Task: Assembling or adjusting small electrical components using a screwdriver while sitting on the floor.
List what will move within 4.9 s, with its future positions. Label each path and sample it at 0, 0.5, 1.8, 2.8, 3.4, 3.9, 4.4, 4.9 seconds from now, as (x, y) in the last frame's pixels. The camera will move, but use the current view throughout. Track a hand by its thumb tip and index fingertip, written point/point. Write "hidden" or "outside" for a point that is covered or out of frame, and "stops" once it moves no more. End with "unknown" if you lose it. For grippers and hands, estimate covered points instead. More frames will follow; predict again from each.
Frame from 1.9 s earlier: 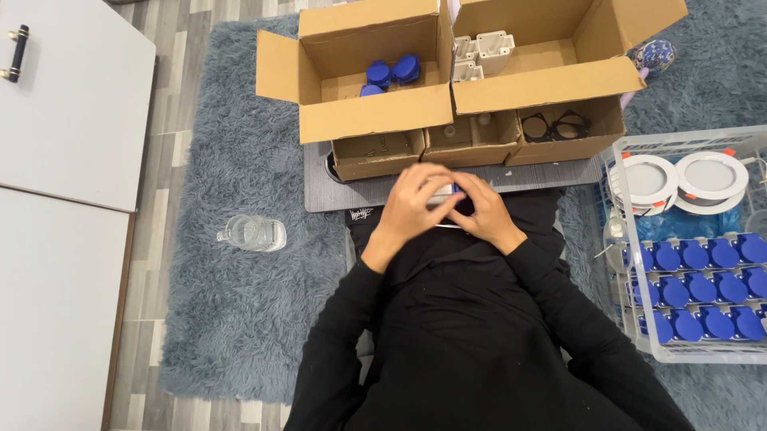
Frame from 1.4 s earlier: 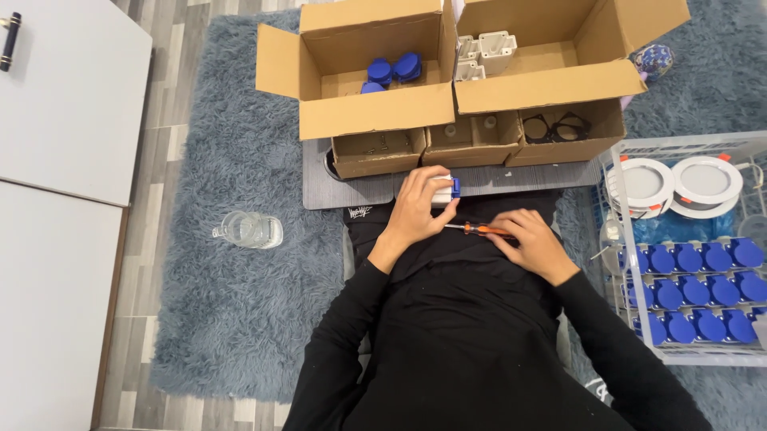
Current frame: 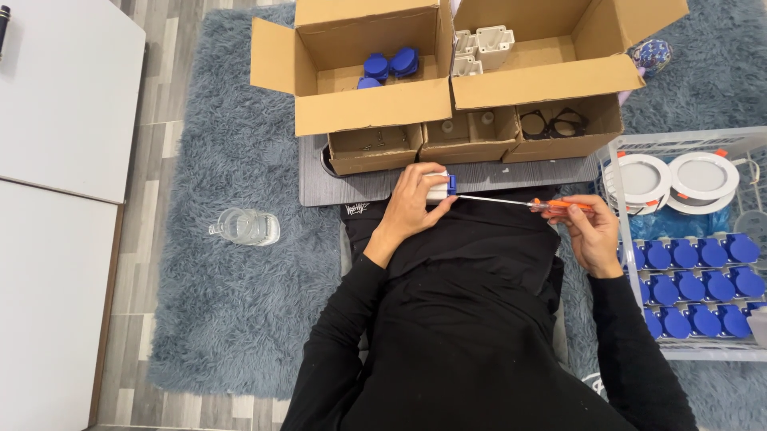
left hand: (455, 197)/(448, 179) (451, 197)/(449, 175) (443, 201)/(449, 167) (448, 200)/(450, 169) (447, 199)/(448, 169) (447, 199)/(448, 167) (452, 195)/(447, 162) (448, 187)/(455, 178)
right hand: (575, 206)/(569, 198) (559, 212)/(562, 201) (556, 202)/(549, 191) (559, 207)/(552, 202) (571, 201)/(554, 195) (565, 214)/(561, 202) (571, 215)/(570, 203) (577, 216)/(580, 202)

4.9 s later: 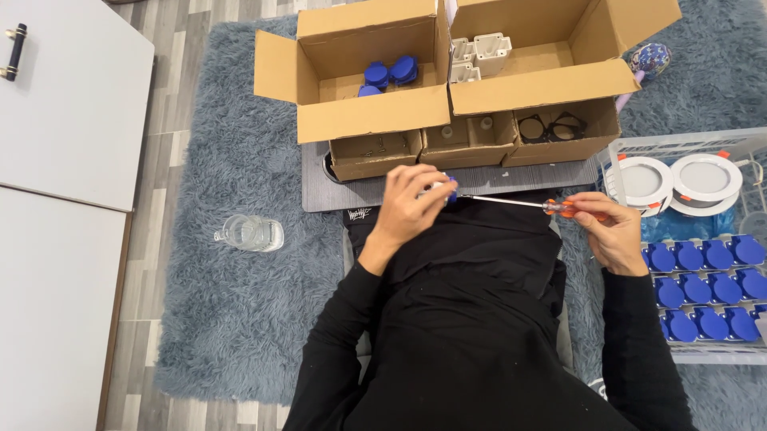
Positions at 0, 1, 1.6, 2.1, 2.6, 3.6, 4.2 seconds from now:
orange-handled screwdriver: (542, 206) (538, 191) (527, 204) (523, 207) (523, 206) (519, 207) (517, 209)
left hand: (447, 192)/(453, 182) (450, 202)/(444, 166) (439, 211)/(445, 195) (446, 204)/(444, 198) (447, 204)/(443, 199) (440, 207)/(441, 198) (440, 207)/(443, 198)
right hand: (577, 218)/(579, 204) (587, 202)/(581, 192) (575, 203)/(566, 199) (567, 206)/(559, 200) (567, 207)/(559, 200) (551, 224)/(548, 207) (547, 207)/(539, 201)

